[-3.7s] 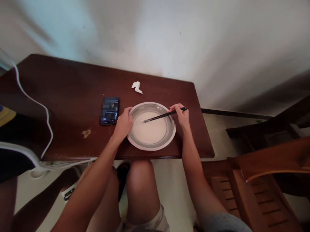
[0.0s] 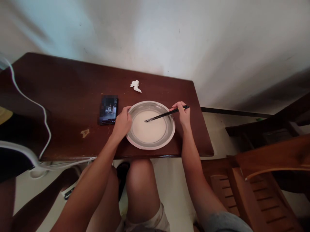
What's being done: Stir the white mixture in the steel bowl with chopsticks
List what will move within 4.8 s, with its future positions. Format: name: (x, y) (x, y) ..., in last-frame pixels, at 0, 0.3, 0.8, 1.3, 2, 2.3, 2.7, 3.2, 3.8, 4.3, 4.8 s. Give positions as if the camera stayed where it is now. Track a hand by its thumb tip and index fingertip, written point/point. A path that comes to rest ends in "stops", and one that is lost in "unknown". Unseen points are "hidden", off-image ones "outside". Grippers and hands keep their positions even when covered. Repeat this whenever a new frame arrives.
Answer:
pair of black chopsticks: (167, 113) (164, 114) (169, 114) (166, 118) (169, 116) (167, 113) (167, 114) (166, 117) (167, 114) (168, 116) (163, 118)

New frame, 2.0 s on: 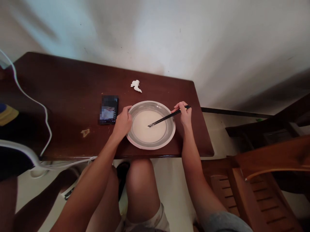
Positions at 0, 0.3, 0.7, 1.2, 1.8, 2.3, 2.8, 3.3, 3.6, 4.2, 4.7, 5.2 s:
pair of black chopsticks: (169, 116) (168, 113) (167, 114) (166, 117) (167, 114) (168, 116) (163, 118) (162, 117) (166, 117) (167, 113) (167, 118) (163, 118)
right hand: (179, 101)/(174, 108) (178, 101)/(174, 107) (178, 102)/(173, 107) (176, 103)/(172, 109) (178, 103)/(173, 107) (179, 103)/(174, 108) (174, 104)/(171, 110) (173, 105)/(169, 110) (177, 103)/(173, 109) (178, 102)/(174, 108) (177, 103)/(173, 109) (173, 104)/(169, 110)

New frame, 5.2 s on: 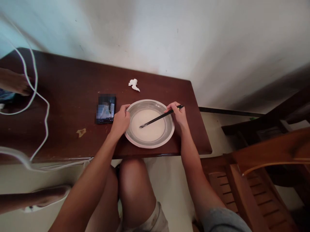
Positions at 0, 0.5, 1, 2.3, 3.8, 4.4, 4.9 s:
pair of black chopsticks: (162, 116) (164, 112) (168, 114) (161, 116) (161, 117) (166, 112) (166, 116)
right hand: (172, 102)/(169, 108) (175, 101)/(170, 106) (178, 100)/(174, 105) (172, 102)/(168, 107) (171, 103)/(167, 109) (178, 100)/(173, 105) (177, 101)/(172, 108)

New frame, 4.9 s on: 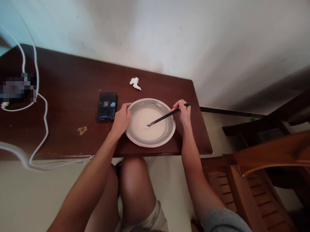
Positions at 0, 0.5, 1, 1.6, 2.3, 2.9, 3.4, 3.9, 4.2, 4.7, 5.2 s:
pair of black chopsticks: (168, 115) (163, 117) (162, 114) (169, 113) (168, 112) (161, 115) (165, 111) (168, 113) (166, 111) (169, 113) (165, 115)
right hand: (179, 100)/(174, 107) (174, 102)/(170, 108) (174, 101)/(169, 106) (180, 99)/(175, 105) (180, 99)/(175, 105) (173, 102)/(168, 108) (176, 100)/(172, 106) (179, 99)/(174, 106) (177, 100)/(172, 105) (180, 99)/(175, 107) (176, 100)/(172, 108)

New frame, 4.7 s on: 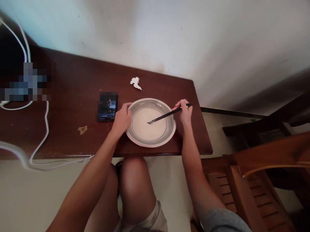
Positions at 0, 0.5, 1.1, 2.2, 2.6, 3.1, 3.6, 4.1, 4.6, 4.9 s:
pair of black chopsticks: (170, 113) (166, 115) (165, 112) (163, 116) (164, 113) (168, 111) (168, 115) (162, 115) (168, 111) (166, 111)
right hand: (181, 99)/(176, 107) (177, 100)/(173, 108) (177, 100)/(172, 106) (175, 101)/(170, 107) (175, 101)/(170, 106) (180, 99)/(175, 105) (179, 100)/(174, 107) (174, 102)/(170, 107) (180, 99)/(174, 105) (177, 100)/(173, 104)

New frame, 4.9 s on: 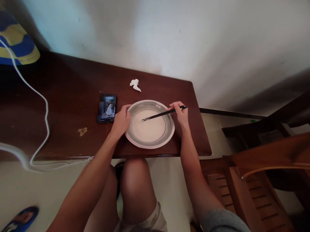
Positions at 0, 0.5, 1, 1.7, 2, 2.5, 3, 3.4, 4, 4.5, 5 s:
pair of black chopsticks: (164, 113) (167, 116) (161, 118) (163, 118) (167, 115) (162, 118) (165, 113) (168, 113) (163, 117) (172, 114) (169, 119)
right hand: (175, 102)/(171, 106) (177, 102)/(173, 108) (172, 104)/(169, 109) (174, 103)/(170, 110) (178, 101)/(173, 108) (173, 103)/(170, 110) (177, 102)/(172, 108) (179, 101)/(174, 108) (176, 104)/(171, 108) (182, 102)/(177, 107) (180, 103)/(175, 109)

